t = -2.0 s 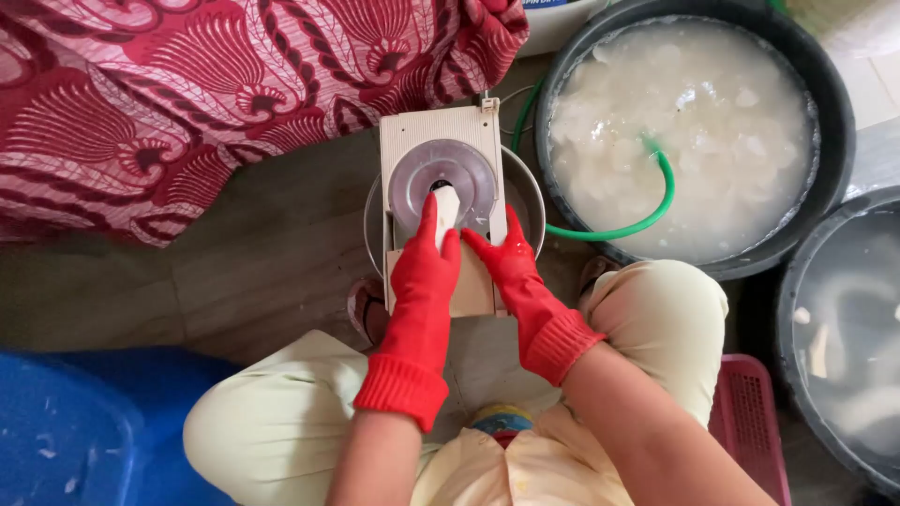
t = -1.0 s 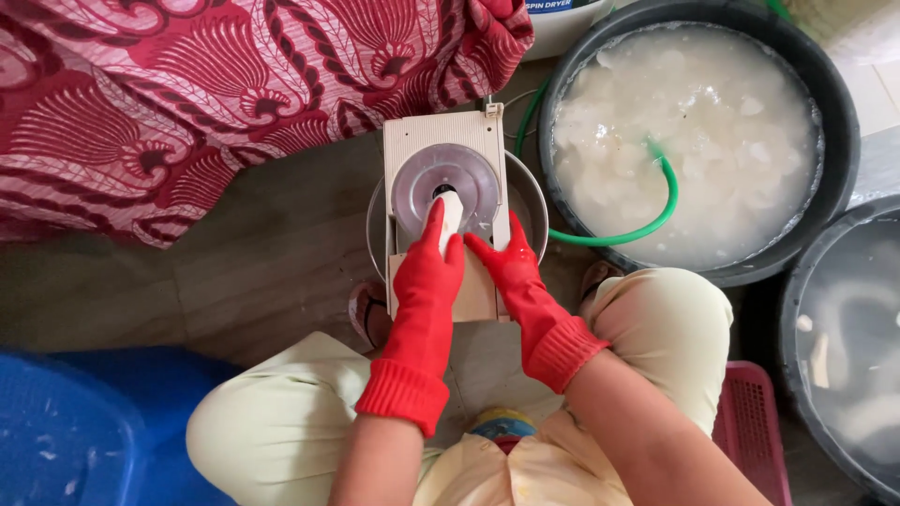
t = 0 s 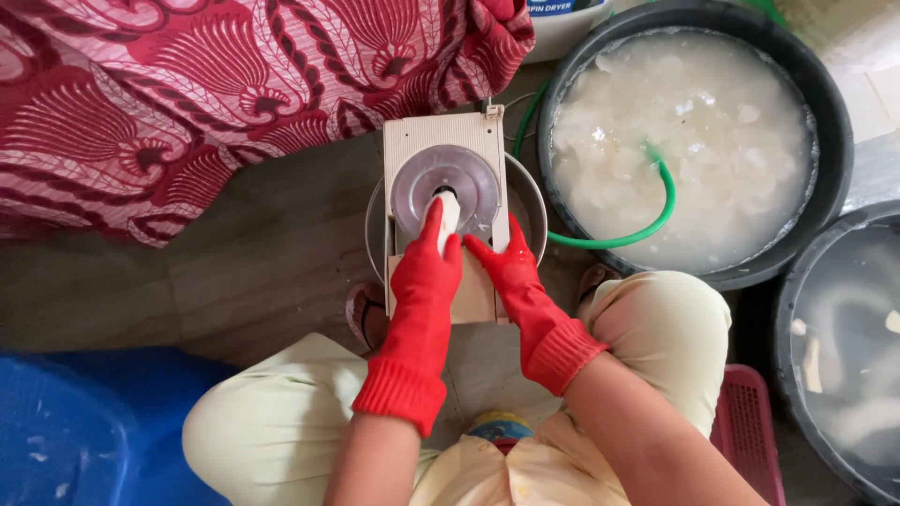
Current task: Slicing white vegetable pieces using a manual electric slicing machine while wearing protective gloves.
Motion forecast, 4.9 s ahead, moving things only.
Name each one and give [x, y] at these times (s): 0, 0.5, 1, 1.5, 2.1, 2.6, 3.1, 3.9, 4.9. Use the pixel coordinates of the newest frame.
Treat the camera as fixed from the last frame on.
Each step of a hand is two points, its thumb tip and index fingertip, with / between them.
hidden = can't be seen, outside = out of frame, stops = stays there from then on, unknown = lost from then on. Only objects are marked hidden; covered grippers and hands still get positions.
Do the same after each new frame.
peeled white vegetable piece: [447, 218] [449, 216] [450, 212] [451, 211] [451, 232] [452, 228] [445, 228] [445, 257] [446, 267]
left hand: [456, 238]/[439, 202] [456, 237]/[440, 200] [456, 233]/[440, 195] [457, 230]/[441, 193] [458, 251]/[444, 214] [458, 247]/[443, 211] [453, 247]/[436, 207] [451, 277]/[437, 239] [451, 285]/[437, 246]

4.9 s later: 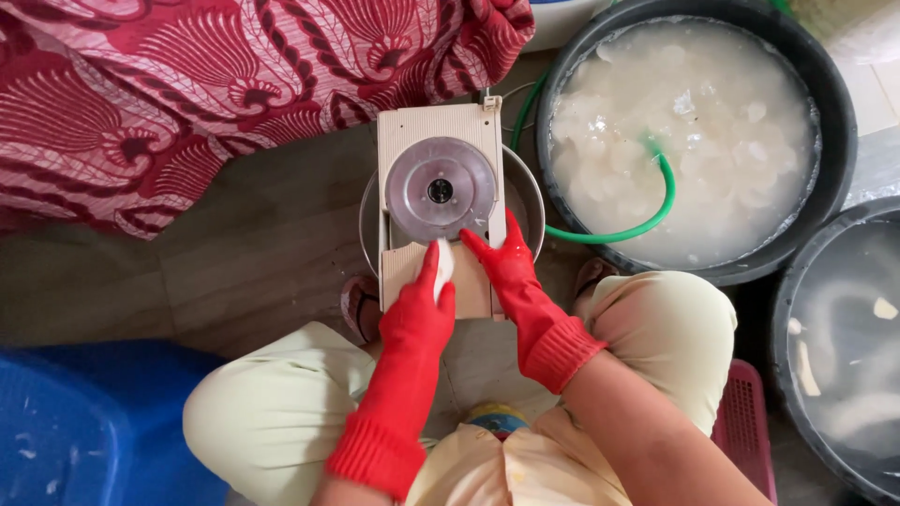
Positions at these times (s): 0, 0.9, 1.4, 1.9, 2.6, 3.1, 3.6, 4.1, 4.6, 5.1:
peeled white vegetable piece: [444, 264] [447, 255] [431, 220] [438, 267] [442, 224] [449, 212] [448, 208] [446, 207] [450, 218] [451, 220]
left hand: [449, 283]/[435, 243] [453, 274]/[438, 234] [423, 207]/[429, 204] [444, 291]/[423, 252] [453, 242]/[431, 205] [458, 231]/[440, 193] [458, 229]/[440, 191] [457, 227]/[436, 190] [462, 234]/[441, 198] [462, 238]/[443, 201]

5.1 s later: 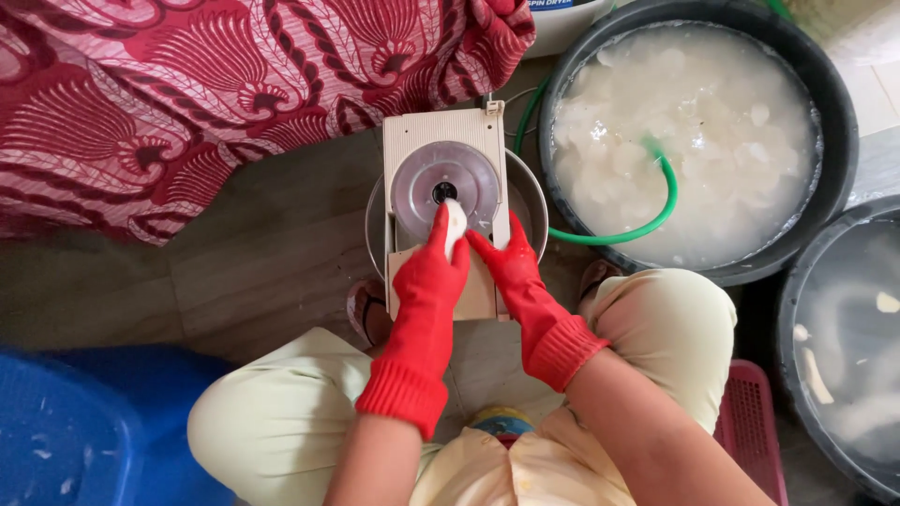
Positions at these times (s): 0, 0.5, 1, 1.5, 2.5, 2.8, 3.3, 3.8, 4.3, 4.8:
peeled white vegetable piece: [454, 224] [455, 228] [453, 232] [450, 243] [443, 271] [438, 271] [448, 213] stops
left hand: [465, 241]/[446, 205] [465, 245]/[448, 211] [462, 247]/[445, 213] [458, 259]/[442, 224] [450, 285]/[433, 251] [444, 288]/[431, 264] [457, 222]/[444, 211] stops

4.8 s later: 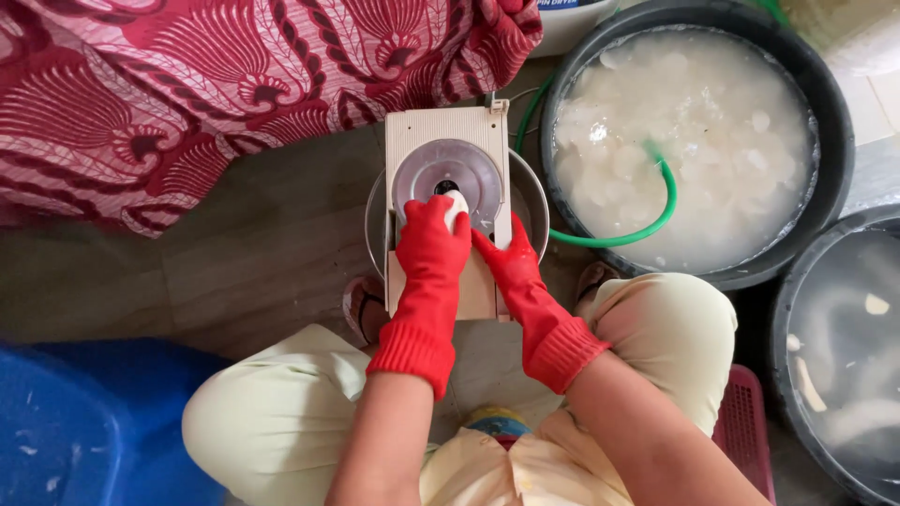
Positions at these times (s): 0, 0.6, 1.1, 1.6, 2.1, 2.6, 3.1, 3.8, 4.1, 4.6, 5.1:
left hand: [463, 219]/[452, 207] [460, 230]/[446, 218] [452, 222]/[439, 213] [459, 215]/[448, 208] [459, 208]/[452, 206] [459, 213]/[450, 211] [458, 216]/[449, 215] [445, 201]/[441, 204] [458, 217]/[444, 210] [467, 223]/[453, 215] [458, 233]/[442, 227]

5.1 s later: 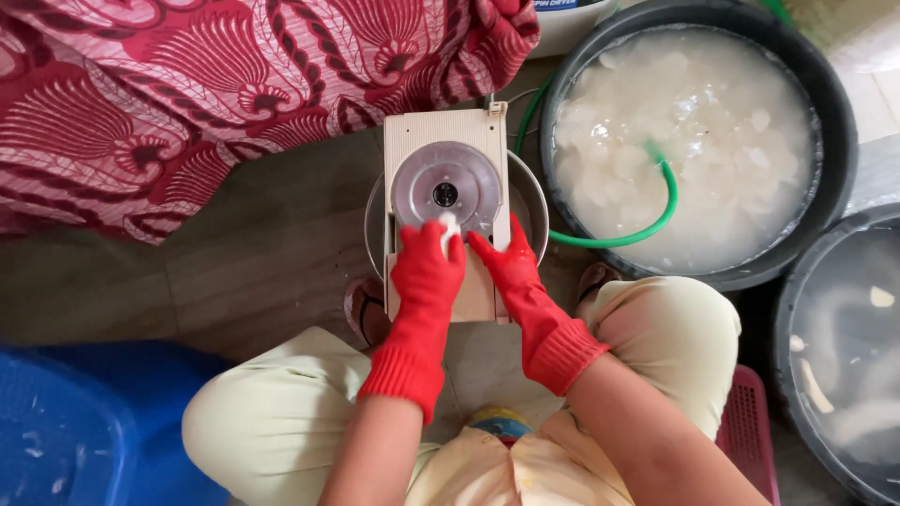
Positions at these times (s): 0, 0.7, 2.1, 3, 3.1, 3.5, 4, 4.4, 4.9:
peeled white vegetable piece: [449, 229] [460, 209] [449, 270] [455, 212] [451, 239] [450, 202] [449, 192] [447, 280] [449, 254]
left hand: [459, 239]/[444, 233] [472, 213]/[456, 206] [458, 282]/[447, 278] [467, 218]/[451, 218] [461, 244]/[446, 244] [462, 206]/[446, 205] [462, 197]/[446, 196] [458, 284]/[444, 274] [457, 254]/[443, 256]
right hand: [465, 231]/[509, 213] [465, 226]/[508, 207] [470, 346]/[483, 251] [459, 339]/[471, 245] [460, 337]/[471, 247] [461, 336]/[469, 247] [457, 335]/[471, 245] [457, 335]/[477, 259] [463, 331]/[476, 250]

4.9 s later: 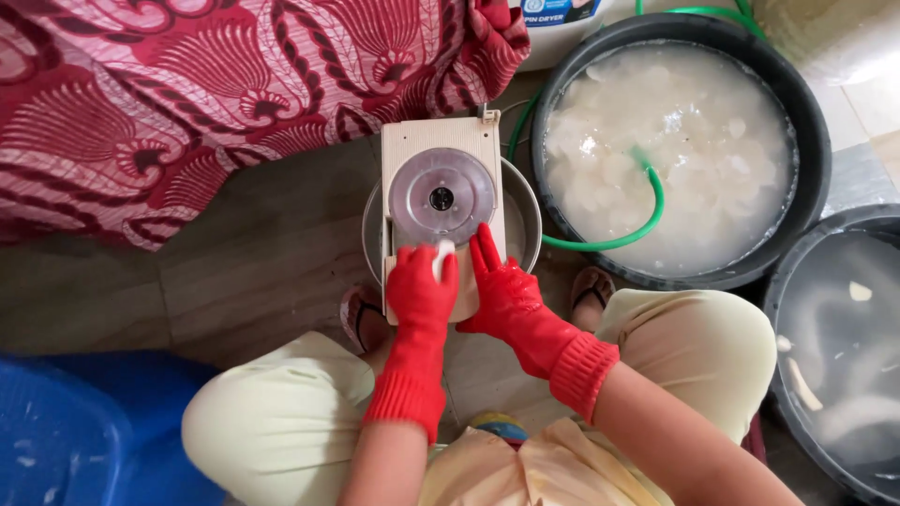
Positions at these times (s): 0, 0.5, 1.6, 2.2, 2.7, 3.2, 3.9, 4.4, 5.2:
peeled white vegetable piece: [443, 256] [441, 270] [438, 261] [436, 260] [439, 235] [439, 197] [439, 241] [442, 212] [435, 264]
left hand: [451, 255]/[438, 258] [451, 273]/[433, 275] [444, 265]/[432, 275] [444, 263]/[432, 273] [447, 232]/[437, 240] [449, 193]/[417, 157] [446, 250]/[435, 254] [448, 215]/[441, 220] [445, 268]/[434, 274]

